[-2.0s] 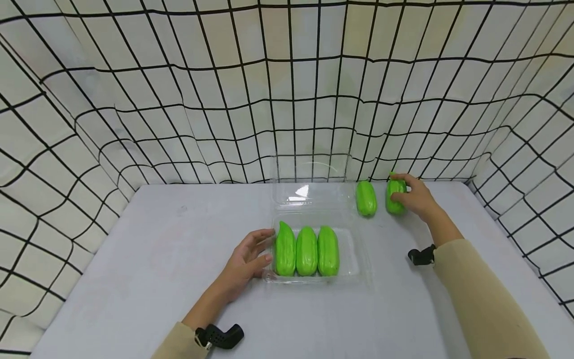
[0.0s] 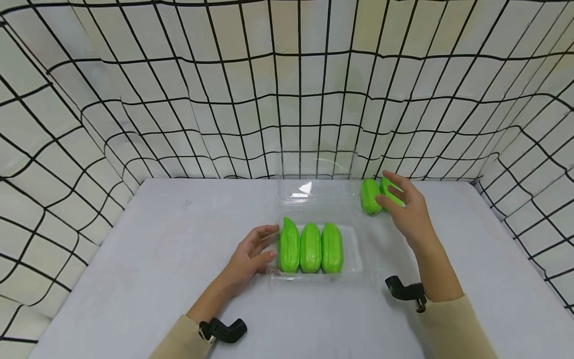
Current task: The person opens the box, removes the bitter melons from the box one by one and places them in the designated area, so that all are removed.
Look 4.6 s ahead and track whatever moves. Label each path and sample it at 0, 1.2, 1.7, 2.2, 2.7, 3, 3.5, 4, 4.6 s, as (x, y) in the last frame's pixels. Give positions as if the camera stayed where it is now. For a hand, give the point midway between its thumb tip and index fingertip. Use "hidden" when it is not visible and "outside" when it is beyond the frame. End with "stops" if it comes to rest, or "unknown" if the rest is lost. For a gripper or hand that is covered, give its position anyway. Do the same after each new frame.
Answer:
green bitter melon: (332, 248) (332, 248) (332, 248) (332, 248) (333, 250) (332, 251) (336, 242) (339, 232) (349, 223)
right hand: (367, 182) (323, 213) (317, 223) (312, 233) (311, 238) (310, 238) (316, 230) (323, 222) (333, 213)

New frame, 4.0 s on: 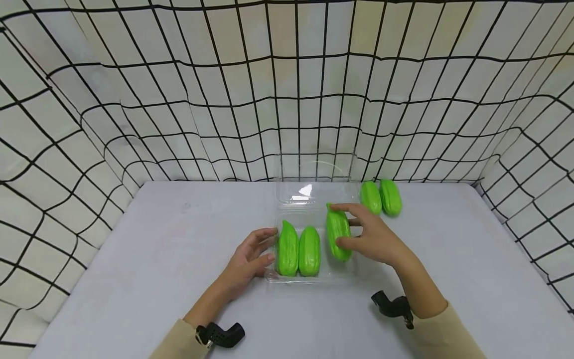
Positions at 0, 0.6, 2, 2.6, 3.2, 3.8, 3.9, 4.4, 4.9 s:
green bitter melon: (338, 234) (347, 225) (384, 198) (398, 193) (412, 194) (415, 199) stops
right hand: (321, 224) (332, 215) (368, 189) (380, 183) (393, 183) (396, 189) (396, 189) (394, 187) (382, 178)

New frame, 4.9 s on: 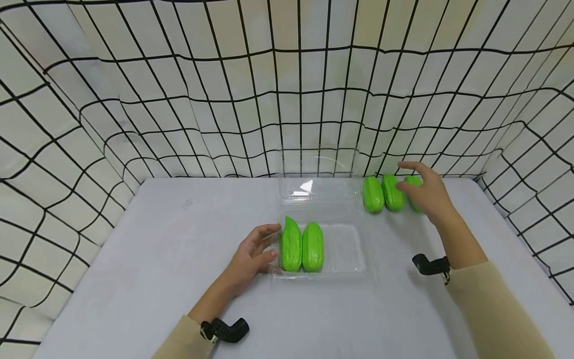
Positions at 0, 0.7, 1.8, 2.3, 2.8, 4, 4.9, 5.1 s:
green bitter melon: (313, 247) (313, 247) (313, 247) (312, 248) (319, 247) (323, 248) (328, 241) (332, 236)
right hand: (385, 173) (334, 207) (302, 241) (299, 247) (307, 240) (307, 243) (315, 235) (319, 232)

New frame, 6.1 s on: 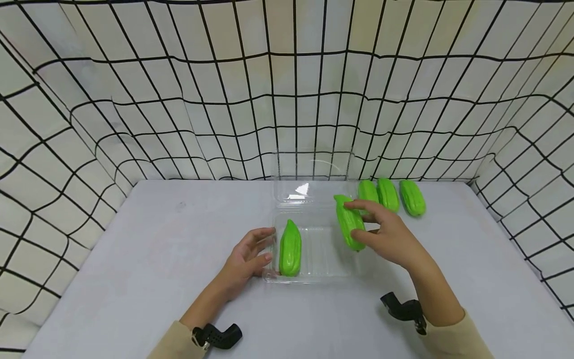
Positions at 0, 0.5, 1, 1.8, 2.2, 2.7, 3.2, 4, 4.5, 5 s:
green bitter melon: (351, 223) (364, 217) (375, 215) (384, 216) (389, 217) (393, 220) (395, 226) (393, 233) stops
right hand: (337, 218) (349, 212) (360, 208) (370, 208) (373, 209) (376, 213) (376, 217) (374, 225) (374, 227) (373, 212)

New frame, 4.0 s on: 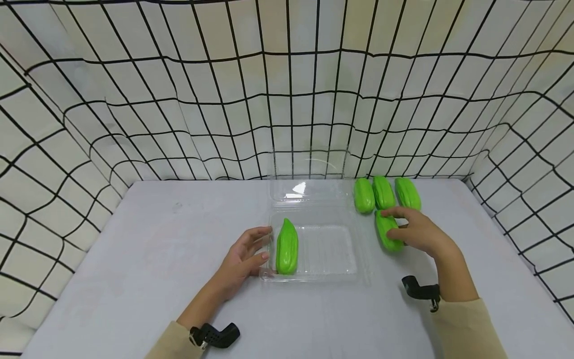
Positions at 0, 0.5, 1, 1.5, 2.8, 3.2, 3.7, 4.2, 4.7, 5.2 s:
right hand: (370, 223) (370, 224) (369, 210) (342, 211) (294, 221) (286, 230) (277, 243) (273, 254) stops

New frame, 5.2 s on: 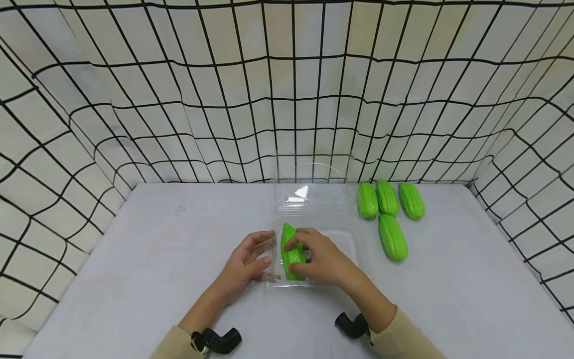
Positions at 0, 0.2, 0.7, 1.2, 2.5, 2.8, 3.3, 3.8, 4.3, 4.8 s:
green bitter melon: (292, 253) (294, 252) (301, 245) (308, 238) (348, 213) (363, 216) (392, 222) (410, 225) (417, 228) (419, 231)
right hand: (278, 259) (279, 258) (286, 250) (294, 242) (334, 216) (349, 219) (376, 222) (393, 223) (400, 224) (401, 227)

